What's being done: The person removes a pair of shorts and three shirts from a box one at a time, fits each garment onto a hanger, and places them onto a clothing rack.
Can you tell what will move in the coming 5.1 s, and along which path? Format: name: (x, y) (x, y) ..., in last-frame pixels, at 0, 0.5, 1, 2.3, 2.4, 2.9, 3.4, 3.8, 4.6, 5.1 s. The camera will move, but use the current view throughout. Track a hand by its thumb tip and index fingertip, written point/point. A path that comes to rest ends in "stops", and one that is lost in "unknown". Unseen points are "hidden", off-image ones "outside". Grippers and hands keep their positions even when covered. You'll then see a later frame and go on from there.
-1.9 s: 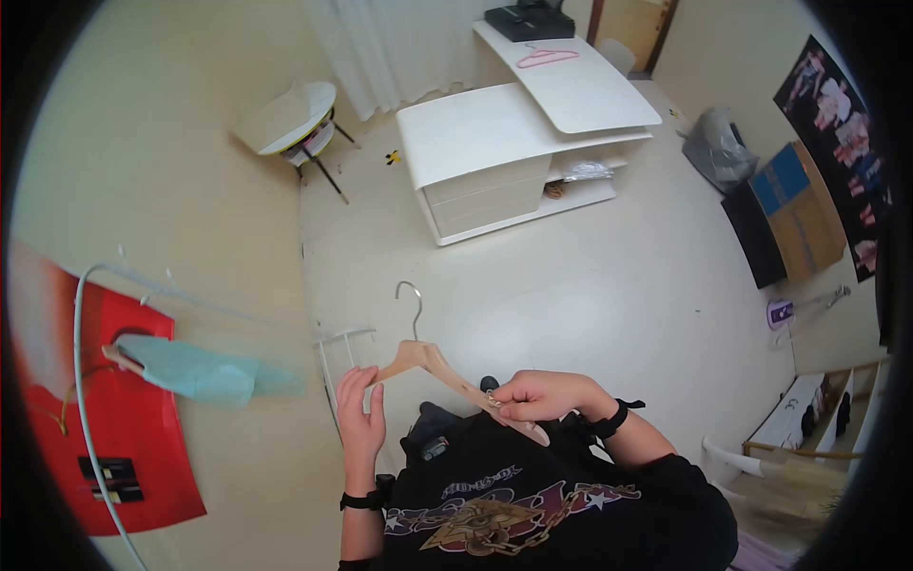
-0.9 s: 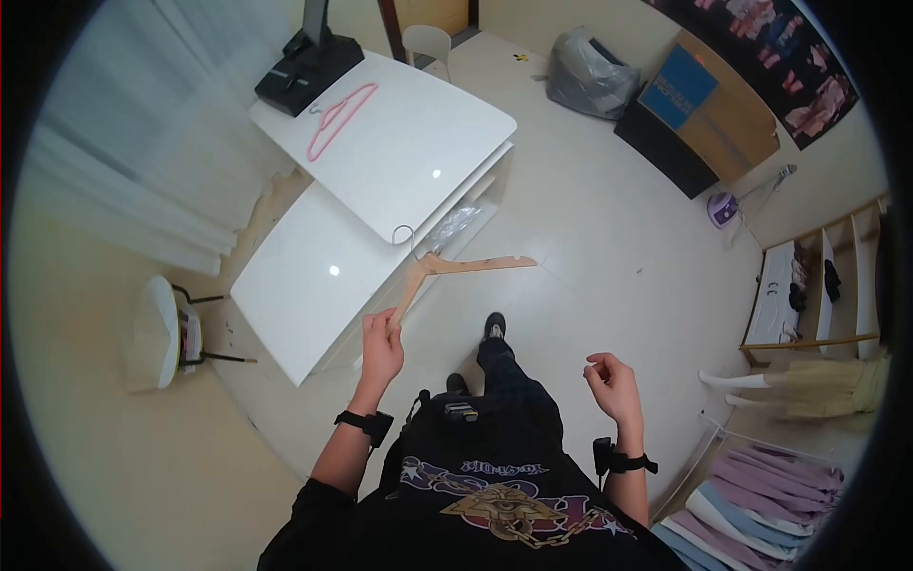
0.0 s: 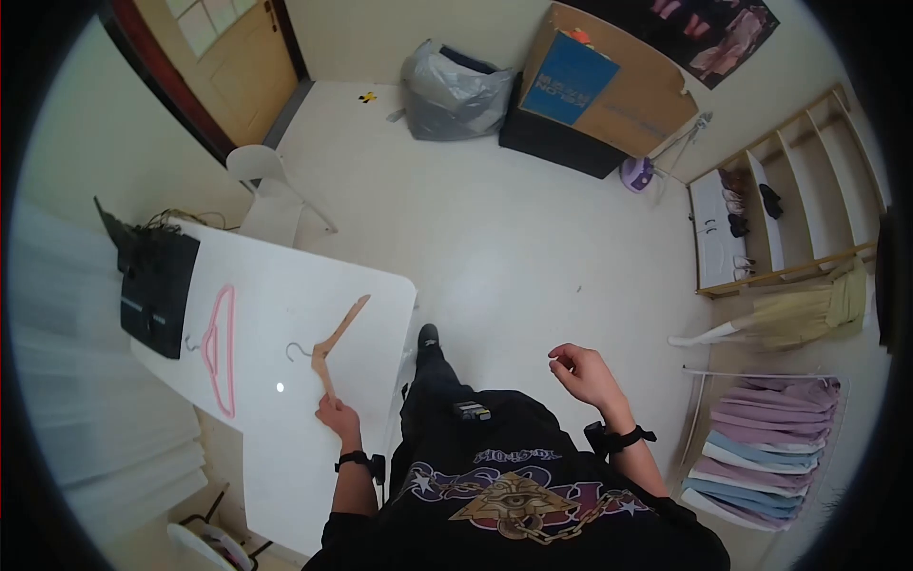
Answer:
lime green T-shirt: hidden hidden (592, 52) (592, 52) (592, 49) (602, 60) (626, 9) (572, 36) (599, 115) (604, 121)
left hand: (337, 404)/(327, 395) (328, 388)/(316, 384) (434, 188)/(429, 185) (555, 56)/(553, 60) (558, 50)/(555, 54) (561, 41)/(559, 45) (586, 12)/outside (577, 21)/(567, 17) (659, 93)/(636, 97) (671, 125)/(645, 124)
right hand: (555, 363)/(556, 356) (557, 282)/(557, 281) (617, 180)/(614, 179) (614, 44)/(615, 44) (601, 48)/(602, 50) (625, 45)/(619, 46) outside outside (546, 48)/(528, 45) (589, 63)/(586, 70)

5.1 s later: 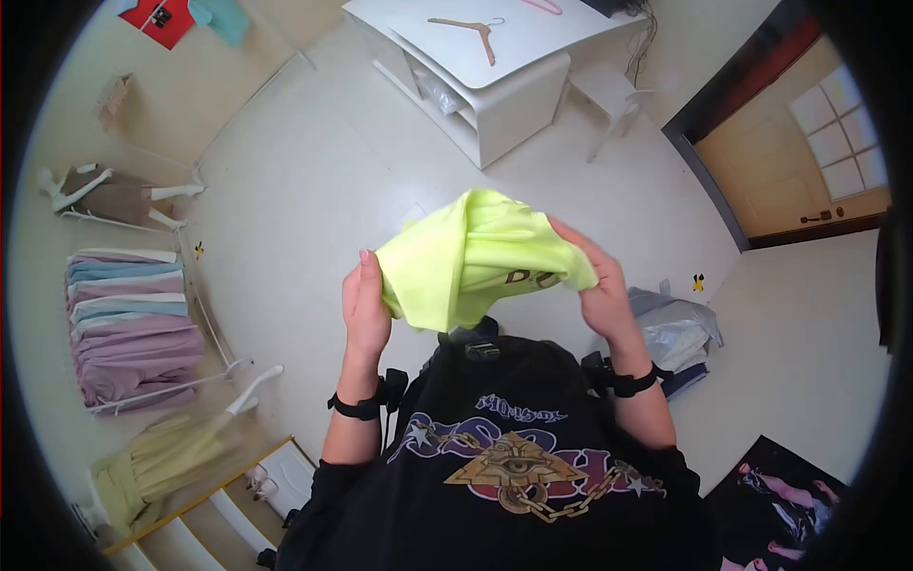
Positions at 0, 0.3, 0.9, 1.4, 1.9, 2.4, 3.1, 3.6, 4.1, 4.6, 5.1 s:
wooden hanger: (481, 29) (481, 29) (481, 29) (481, 29) (481, 29) (481, 29) (482, 36) (441, 2) (281, 18) (256, 66) (192, 106)
lime green T-shirt: (471, 260) (444, 217) (420, 66) (377, 19) outside outside outside outside (231, 14) (203, 90) (158, 123)
left hand: (360, 251)/(407, 257) (359, 223)/(385, 245) (348, 129)/(360, 136) (273, 62)/(285, 69) (343, 61)/(344, 51) (355, 16)/(359, 8) outside/(306, 7) (267, 10)/(279, 16) (220, 34)/(233, 35) (175, 106)/(187, 107) (135, 147)/(144, 147)
right hand: (561, 261)/(548, 229) (563, 191)/(538, 174) (475, 54)/(454, 42) (451, 39)/(453, 36) (382, 5)/(374, 3) outside (481, 42)/(494, 37) (438, 10)/(441, 14) (280, 24)/(279, 23) (255, 68)/(258, 65) (195, 103)/(196, 102)

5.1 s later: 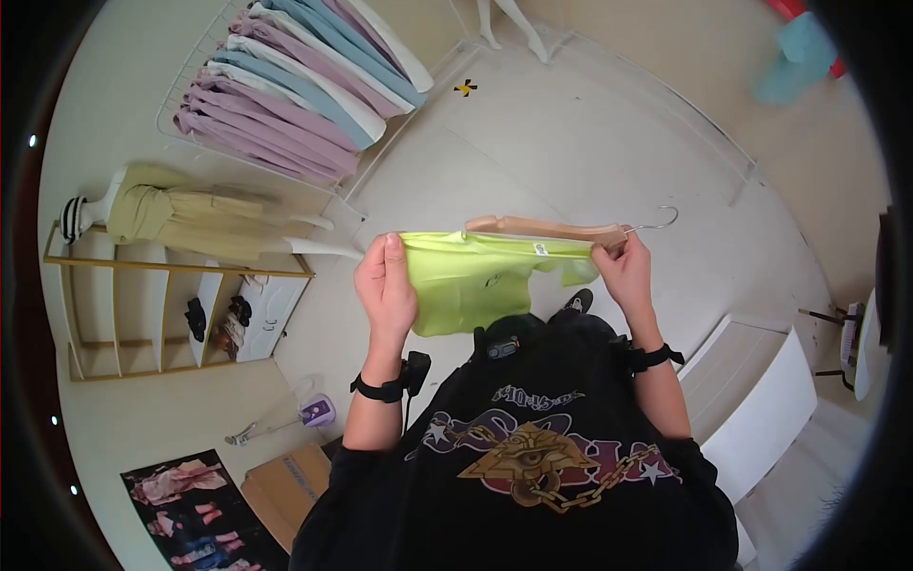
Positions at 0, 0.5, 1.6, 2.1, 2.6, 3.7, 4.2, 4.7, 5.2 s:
wooden hanger: (592, 233) (665, 181) (738, 61) (744, 39) (761, 14) (758, 2) (746, 6) outside outside
lime green T-shirt: (478, 278) (587, 150) (695, 37) (692, 11) (729, 15) (728, 2) outside outside outside
left hand: (391, 232)/(413, 243) (543, 114)/(553, 127) outside/(656, 6) outside (700, 7)/(701, 10) outside outside outside outside
right hand: (597, 243)/(605, 234) (672, 193)/(682, 184) (751, 75)/(749, 77) (756, 51)/(754, 53) (768, 19)/(770, 24) (765, 9)/(764, 11) (752, 17)/(750, 13) (748, 4)/(746, 4) (767, 3)/(765, 3)

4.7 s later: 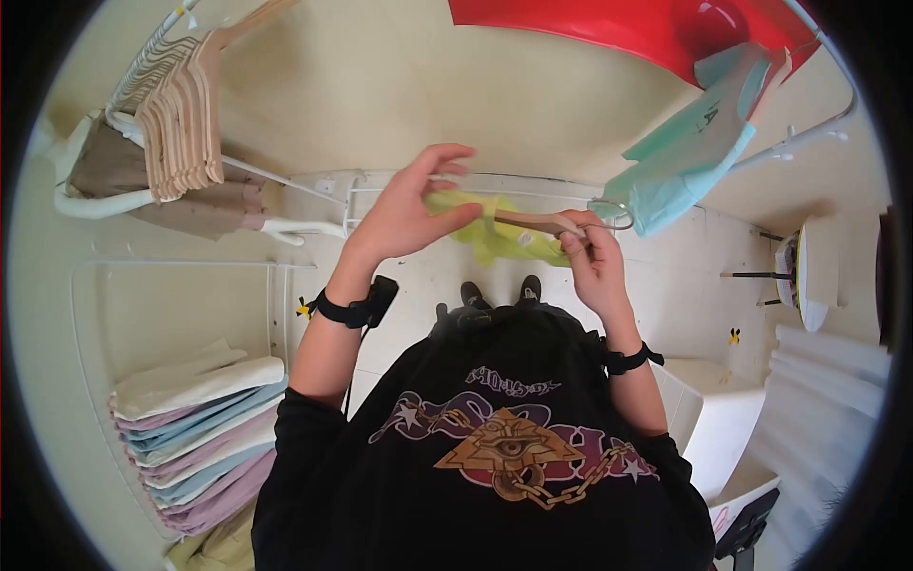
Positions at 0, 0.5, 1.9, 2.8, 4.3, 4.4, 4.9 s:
wooden hanger: (553, 224) (589, 197) (535, 158) (462, 70) (660, 55) (712, 69) (747, 32)
lime green T-shirt: (506, 240) (523, 237) (516, 235) (526, 195) (616, 187) (652, 199) (747, 198)
left hand: (473, 201)/(473, 160) (419, 197)/(420, 188) (438, 193)/(438, 173) (371, 145)/(371, 125) (522, 48)/(517, 26) (595, 43)/(580, 17) (698, 20)/outside
right hand: (561, 234)/(556, 223) (613, 204)/(605, 190) (597, 206)/(600, 181) (688, 190)/(686, 167) (754, 236)/(765, 197) (760, 263)/(762, 226) (771, 210)/(786, 166)

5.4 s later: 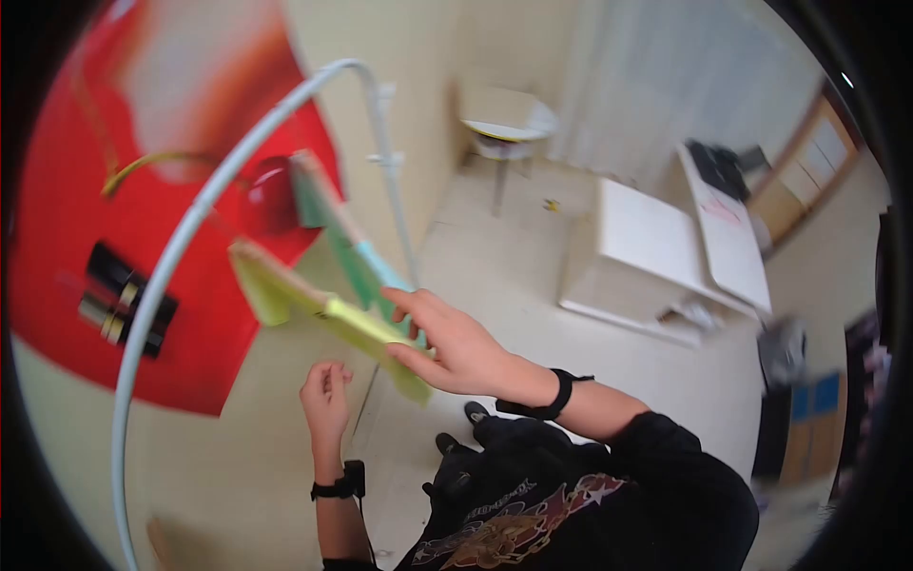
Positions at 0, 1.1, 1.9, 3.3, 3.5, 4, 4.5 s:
lime green T-shirt: (357, 331) hidden (370, 367) stops
left hand: (336, 368)/(340, 369) (707, 420)/(702, 421) (766, 502)/(765, 501) (805, 505)/(804, 504) (812, 491)/(810, 490) (822, 446)/(821, 446) (833, 412)/(832, 413)
right hand: (408, 337)/(402, 290) (746, 481)/(745, 479) (731, 570)/outside unknown

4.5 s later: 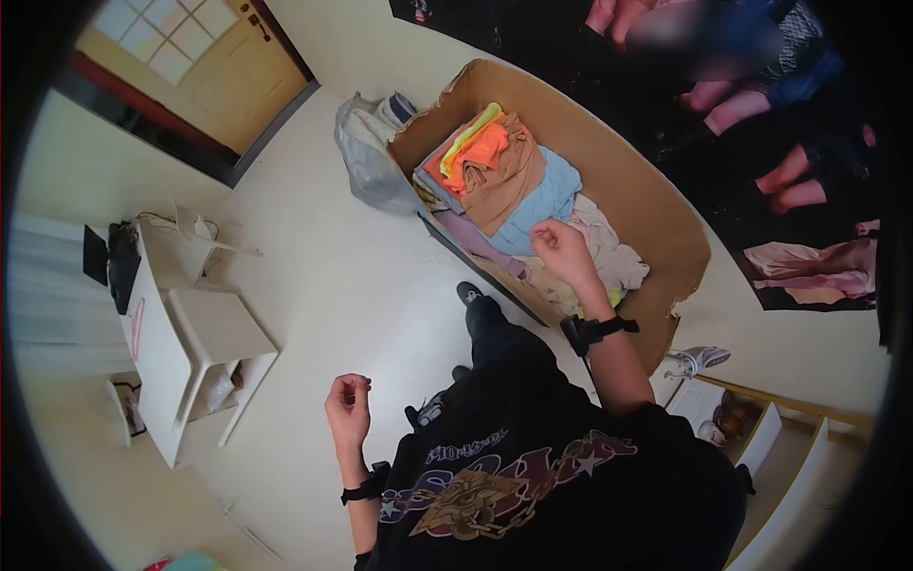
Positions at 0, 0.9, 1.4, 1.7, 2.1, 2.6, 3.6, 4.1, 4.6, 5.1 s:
tan-orange T-shirt: (506, 183) (522, 138) (257, 117) (205, 453) (256, 526) (216, 535) outside outside outside outside
left hand: (362, 379)/(365, 380) (362, 288)/(364, 291) (321, 385)/(319, 381) (300, 479)/(266, 472) (294, 538)/(293, 558) (240, 528)/(238, 523) outside outside outside outside
right hand: (535, 239)/(537, 234) (560, 119)/(555, 116) (323, 92)/(279, 61) (191, 442)/(173, 414) (203, 489)/(206, 502) (198, 524)/(205, 531) outside outside outside outside

